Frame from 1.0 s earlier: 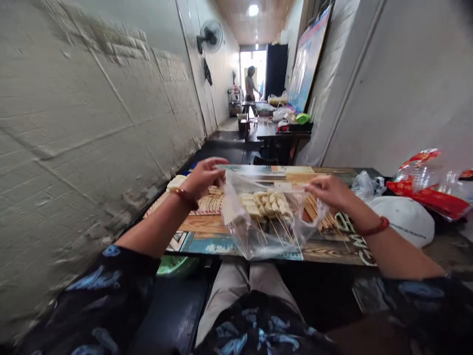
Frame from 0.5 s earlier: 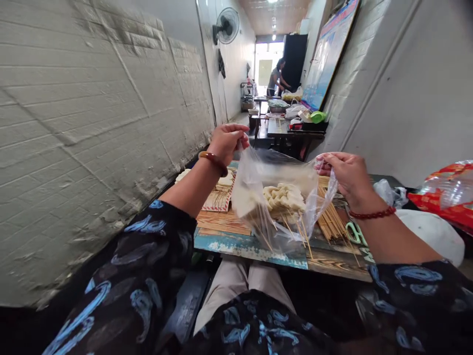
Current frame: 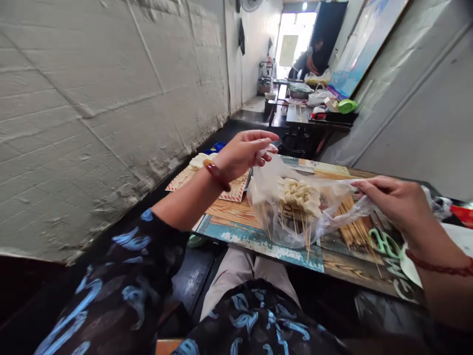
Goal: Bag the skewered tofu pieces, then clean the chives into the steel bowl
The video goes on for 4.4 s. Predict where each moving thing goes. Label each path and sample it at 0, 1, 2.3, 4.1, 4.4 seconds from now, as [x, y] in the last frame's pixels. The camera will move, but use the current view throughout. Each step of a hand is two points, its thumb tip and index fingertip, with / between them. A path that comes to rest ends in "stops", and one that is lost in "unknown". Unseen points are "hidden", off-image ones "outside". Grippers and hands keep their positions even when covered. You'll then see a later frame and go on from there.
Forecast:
clear plastic bag of tofu skewers: [296, 202] [289, 206] [287, 199] [289, 203] [290, 207]
left hand: [274, 143]/[278, 142] [271, 214]/[285, 198] [304, 266]/[302, 266] [312, 243]/[307, 243] [309, 247]/[304, 244]
right hand: [354, 183]/[350, 186] [329, 241]/[327, 237] [321, 248]/[323, 246] [360, 254]/[357, 236] [371, 257]/[365, 257]

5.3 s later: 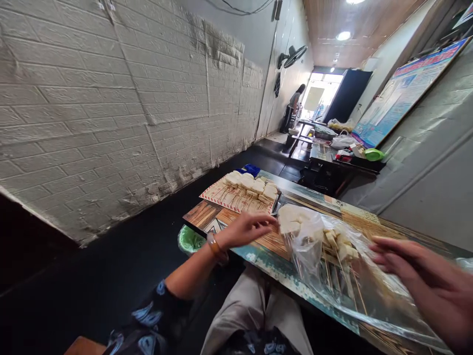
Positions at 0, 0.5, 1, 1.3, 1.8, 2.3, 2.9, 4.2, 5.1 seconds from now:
clear plastic bag of tofu skewers: [327, 246] [336, 248] [336, 248] [336, 248] [336, 248] [336, 248] [336, 248] [349, 253] [353, 241]
bunch of tofu skewers: [253, 187] [251, 186] [252, 186] [251, 183] [251, 183] [257, 177] [269, 167] [358, 251] [307, 217]
left hand: [272, 229]/[278, 226] [238, 196]/[240, 198] [243, 199]/[244, 203] [244, 197]/[243, 201] [245, 196]/[245, 201] unknown

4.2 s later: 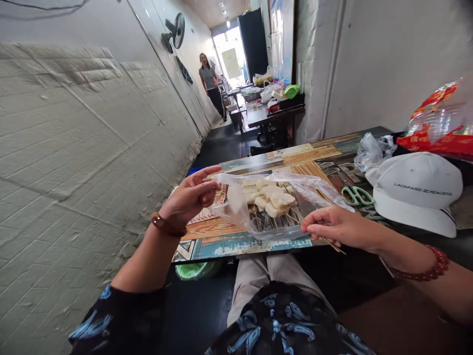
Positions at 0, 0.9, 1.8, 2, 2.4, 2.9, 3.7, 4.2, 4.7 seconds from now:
clear plastic bag of tofu skewers: [272, 205] [261, 199] [265, 205] [261, 202] [256, 204] [259, 210] [254, 208] [255, 211] [257, 214]
bunch of tofu skewers: [275, 199] [234, 196] [235, 198] [229, 190] [225, 196] [228, 196] stops
left hand: [220, 185]/[222, 170] [179, 167]/[198, 148] [185, 169]/[194, 142] [184, 173]/[200, 146] [175, 179]/[193, 151] [169, 179]/[187, 157] [166, 177]/[182, 153] [171, 176]/[185, 152] [172, 179]/[183, 157]
right hand: [303, 232]/[302, 236] [239, 222]/[237, 226] [244, 225]/[242, 228] [225, 217]/[232, 221] [219, 223]/[230, 229] [242, 205]/[237, 204] [242, 201]/[229, 196] [244, 203]/[230, 194] unknown

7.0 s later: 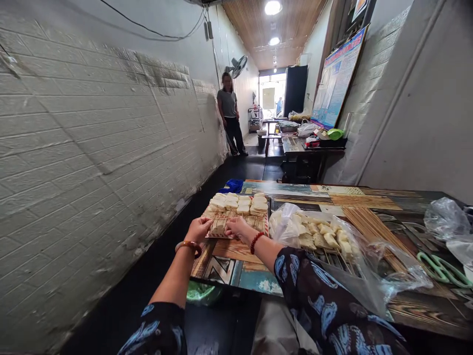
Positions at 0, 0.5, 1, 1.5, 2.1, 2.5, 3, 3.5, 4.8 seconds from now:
bunch of tofu skewers: [221, 204] [221, 207] [220, 206] [221, 208] [219, 206] [216, 191] [264, 167] [361, 232] [319, 221]
left hand: [214, 221]/[213, 226] [217, 224]/[214, 228] [222, 222]/[217, 226] [223, 226]/[221, 230] [221, 230]/[226, 229] [216, 237]/[216, 229] [245, 227]/[242, 213] [306, 216]/[303, 217] [326, 217]/[327, 204]
right hand: [222, 219]/[222, 220] [224, 223]/[226, 224] [223, 217]/[223, 218] [222, 227]/[222, 229] [213, 221]/[215, 223] [213, 216]/[213, 222] [284, 229]/[279, 228] [441, 314]/[424, 321] [327, 254]/[333, 260]

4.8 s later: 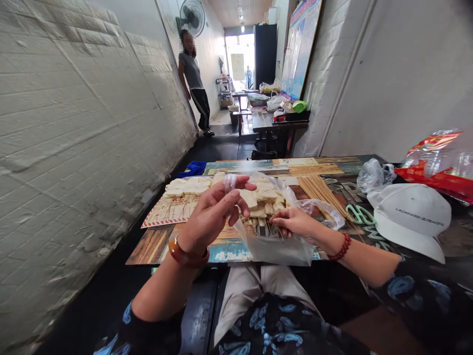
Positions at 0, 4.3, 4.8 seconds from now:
clear plastic bag of tofu skewers: [272, 217] [259, 220] [259, 220]
left hand: [241, 191]/[250, 178] [216, 209]/[221, 205] [216, 210]/[220, 204]

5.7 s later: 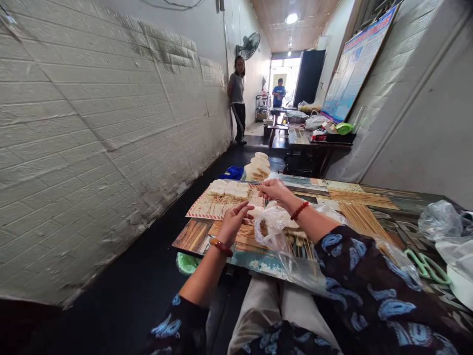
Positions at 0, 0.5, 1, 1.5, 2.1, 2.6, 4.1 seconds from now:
clear plastic bag of tofu skewers: [303, 237] [303, 237] [325, 244] [323, 236] [320, 235] [321, 230] [331, 236]
bunch of tofu skewers: [257, 170] [315, 162] [384, 197] [388, 225] [341, 219] [347, 216] [331, 213]
left hand: [251, 207]/[251, 202] [270, 193]/[268, 188] [315, 215]/[311, 203] [315, 184]/[313, 188] [321, 178]/[322, 184] [331, 181]/[325, 186] [332, 184]/[325, 190]
right hand: [257, 188]/[260, 195] [321, 200]/[323, 205] [423, 254]/[409, 266] [432, 287]/[418, 297] [369, 264]/[359, 274] [357, 257]/[353, 268] [345, 240]/[349, 257]

